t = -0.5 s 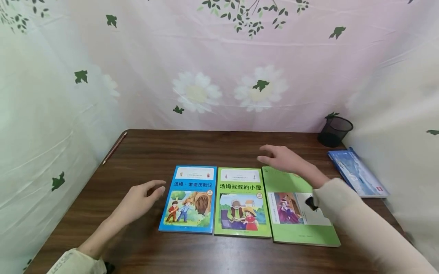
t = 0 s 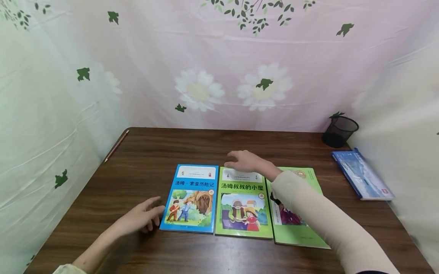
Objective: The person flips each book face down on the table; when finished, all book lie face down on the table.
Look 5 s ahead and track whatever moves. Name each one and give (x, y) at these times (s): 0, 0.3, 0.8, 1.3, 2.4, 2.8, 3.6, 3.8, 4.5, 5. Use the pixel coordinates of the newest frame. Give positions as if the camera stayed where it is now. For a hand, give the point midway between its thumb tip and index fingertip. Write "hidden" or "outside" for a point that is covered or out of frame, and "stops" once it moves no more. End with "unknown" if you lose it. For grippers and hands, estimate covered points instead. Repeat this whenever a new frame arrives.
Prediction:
left hand: (163, 204) (164, 212) (160, 221) (162, 226) (160, 228) (163, 229) (163, 226) (161, 225) (159, 223) (165, 222)
right hand: (229, 160) (220, 163) (213, 163) (212, 167) (215, 173) stops

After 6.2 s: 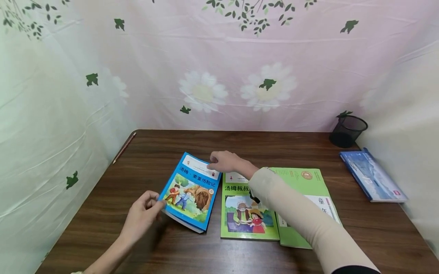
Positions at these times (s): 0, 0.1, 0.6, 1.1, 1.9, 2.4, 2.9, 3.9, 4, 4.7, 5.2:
blue paperback book: (192, 190) (191, 190) (191, 190) (194, 190) (198, 191) (199, 192) stops
left hand: (165, 203) (165, 202) (166, 204) (172, 207) (181, 213) (184, 214) (185, 214) (189, 215) (189, 214) (181, 194) (187, 204)
right hand: (211, 165) (206, 162) (194, 156) (195, 152) (198, 153) (199, 154) (199, 153) (200, 153) stops

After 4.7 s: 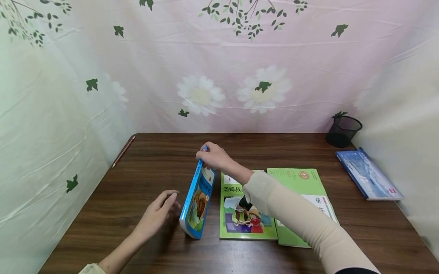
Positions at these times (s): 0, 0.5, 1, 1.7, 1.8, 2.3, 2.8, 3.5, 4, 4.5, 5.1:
blue paperback book: (199, 194) (199, 195) (198, 196) (196, 194) (196, 194) (198, 191) (197, 190) (194, 188) (193, 186) (190, 185) (189, 184)
left hand: (179, 195) (185, 205) (186, 207) (188, 207) (188, 208) (189, 208) (187, 207) (185, 209) (180, 213) (174, 213) (171, 211)
right hand: (201, 155) (201, 155) (201, 155) (201, 154) (200, 154) (200, 151) (201, 150) (200, 147) (203, 146) stops

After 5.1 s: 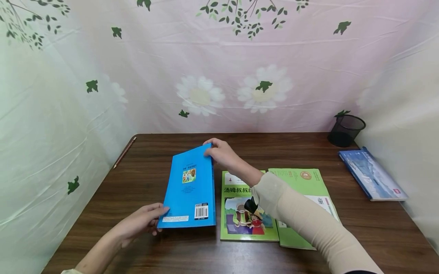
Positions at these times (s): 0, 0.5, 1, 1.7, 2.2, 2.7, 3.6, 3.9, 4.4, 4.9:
blue paperback book: (189, 186) (188, 185) (187, 184) (185, 187) (182, 190) (181, 193) (180, 196) (182, 196) stops
left hand: (171, 213) (169, 210) (165, 208) (163, 209) (161, 212) (160, 214) (160, 215) (161, 216) stops
right hand: (206, 149) (207, 149) (208, 150) (206, 152) (204, 155) (202, 158) (202, 161) stops

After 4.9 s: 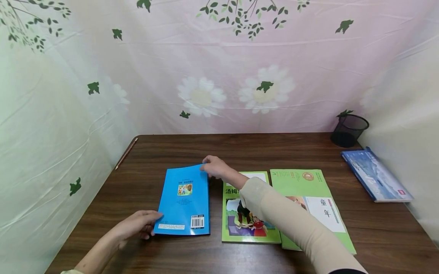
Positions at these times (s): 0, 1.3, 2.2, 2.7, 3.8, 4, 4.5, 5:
left hand: (164, 219) (163, 216) (162, 216) (163, 216) (157, 234) (159, 237) stops
right hand: (204, 166) (205, 168) (207, 171) (208, 171) (214, 172) stops

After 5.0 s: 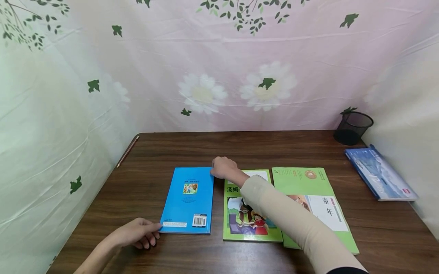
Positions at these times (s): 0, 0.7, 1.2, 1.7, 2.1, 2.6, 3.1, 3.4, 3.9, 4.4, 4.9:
left hand: (161, 236) (160, 236) (160, 236) (160, 236) (158, 232) (172, 209) (213, 215) (225, 223) (224, 227) stops
right hand: (216, 173) (216, 172) (216, 173) (215, 173) (216, 174) (238, 168) (267, 177) (269, 180) stops

